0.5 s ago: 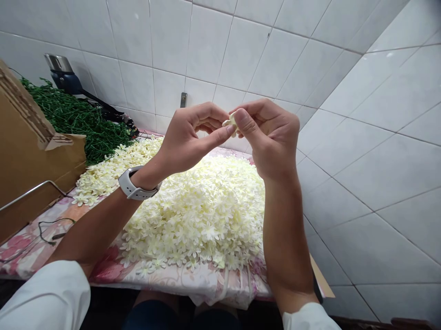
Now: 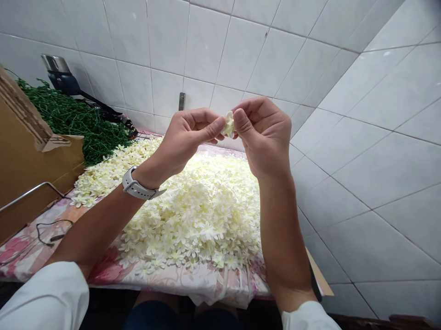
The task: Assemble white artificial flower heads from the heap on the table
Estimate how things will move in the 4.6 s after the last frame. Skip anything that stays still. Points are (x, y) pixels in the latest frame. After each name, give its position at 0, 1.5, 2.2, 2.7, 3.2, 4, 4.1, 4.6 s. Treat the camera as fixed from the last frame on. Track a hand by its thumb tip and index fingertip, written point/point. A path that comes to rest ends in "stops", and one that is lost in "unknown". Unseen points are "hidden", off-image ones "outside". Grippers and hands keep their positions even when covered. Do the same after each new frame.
small stack of white fabric flowers: (229, 124) (223, 127) (184, 161) (179, 164) (176, 163) (176, 165) (176, 165) (177, 168)
left hand: (235, 119)/(226, 130) (230, 119)/(220, 123) (184, 159)/(181, 158) (180, 162)/(174, 155) (181, 166)/(174, 157) stops
right hand: (235, 114)/(235, 118) (226, 114)/(231, 128) (186, 154)/(192, 162) (170, 156)/(187, 163) stops

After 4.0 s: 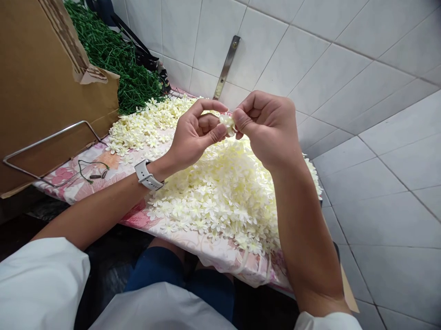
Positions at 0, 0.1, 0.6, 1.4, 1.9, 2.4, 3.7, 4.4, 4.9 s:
left hand: (236, 127)/(223, 112) (236, 127)/(223, 112) (235, 126)/(224, 111) (227, 130)/(222, 114) (223, 126)/(213, 115) (229, 130)/(219, 120) (238, 138)/(227, 132) (230, 125)/(220, 123) (227, 121)/(219, 122)
right hand: (224, 107)/(241, 124) (225, 106)/(241, 125) (223, 108)/(239, 126) (217, 123)/(236, 130) (229, 116)/(246, 125) (249, 112)/(259, 120) (225, 143)/(240, 136) (228, 112)/(241, 132) (242, 101)/(250, 120)

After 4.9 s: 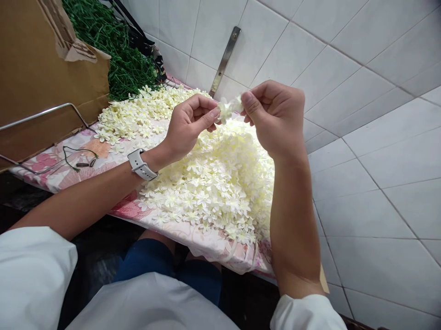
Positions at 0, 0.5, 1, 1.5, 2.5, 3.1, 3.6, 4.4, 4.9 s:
left hand: (224, 111)/(215, 113) (227, 117)/(220, 117) (225, 117)/(219, 116) (232, 127)/(222, 120) (230, 121)/(218, 122) (228, 120)/(218, 120) (232, 125)/(220, 124) (231, 121)/(219, 125) (229, 120)/(218, 125)
right hand: (240, 91)/(246, 113) (226, 113)/(238, 119) (235, 106)/(245, 114) (225, 113)/(235, 125) (226, 105)/(237, 120) (235, 106)/(244, 119) (227, 108)/(237, 126) (225, 105)/(231, 118) (252, 85)/(253, 120)

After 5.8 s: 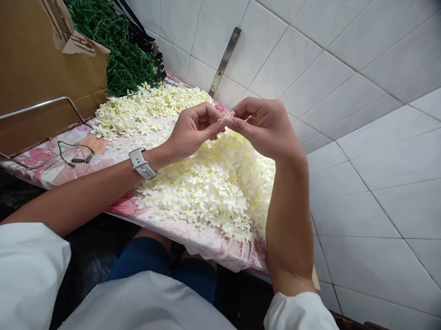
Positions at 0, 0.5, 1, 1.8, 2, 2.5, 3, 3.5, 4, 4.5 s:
small stack of white fabric flowers: (228, 116) (223, 114) (223, 117) (303, 133) (307, 140) (309, 143) (298, 136) (313, 142) (297, 137) (303, 141)
left hand: (233, 123)/(219, 127) (232, 120)/(220, 124) (237, 114)/(220, 127) (306, 125)/(285, 122) (323, 133)/(288, 137) (325, 150)/(296, 130) (301, 121)/(292, 117) (317, 150)/(286, 139) (285, 124)/(279, 133) (306, 136)/(287, 134)
right hand: (223, 127)/(233, 128) (220, 114)/(231, 126) (220, 122)/(230, 127) (323, 146)/(309, 138) (325, 152)/(310, 143) (312, 153)/(302, 141) (317, 150)/(305, 141) (341, 150)/(308, 143) (329, 149)/(305, 142) (330, 146)/(304, 144)

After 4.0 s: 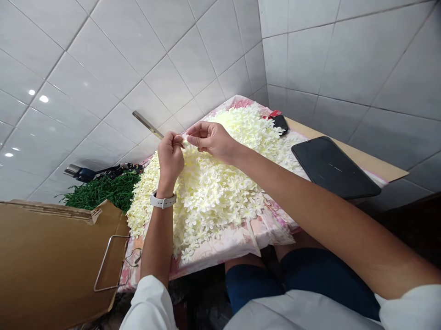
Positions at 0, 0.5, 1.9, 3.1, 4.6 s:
left hand: (179, 137)/(181, 145) (185, 133)/(186, 138) (192, 141)/(187, 146) (186, 143)/(186, 146) (188, 144)/(185, 147)

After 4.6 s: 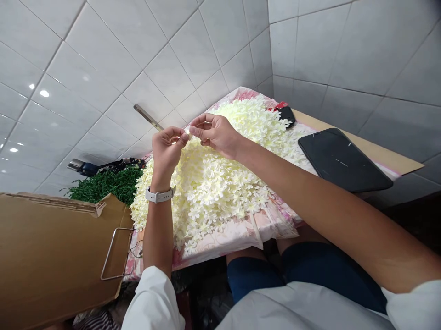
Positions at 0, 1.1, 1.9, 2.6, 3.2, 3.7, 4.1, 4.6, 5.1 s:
small stack of white fabric flowers: (188, 132) (187, 133) (184, 130) (173, 130) (181, 131) (176, 133) (180, 134) (185, 131) (174, 133)
left hand: (191, 136)/(187, 139) (189, 129)/(184, 139) (186, 126)/(182, 124) (169, 122)/(166, 123) (183, 128)/(179, 126) (175, 125)/(175, 128) (179, 124)/(183, 130) (188, 134)/(180, 127) (182, 134)/(175, 127)
right hand: (185, 131)/(193, 128) (185, 143)/(191, 129) (183, 133)/(192, 130) (185, 124)/(199, 124) (179, 132)/(187, 137) (184, 130)/(196, 133) (185, 133)/(202, 124) (182, 130)/(197, 127) (191, 130)/(193, 129)

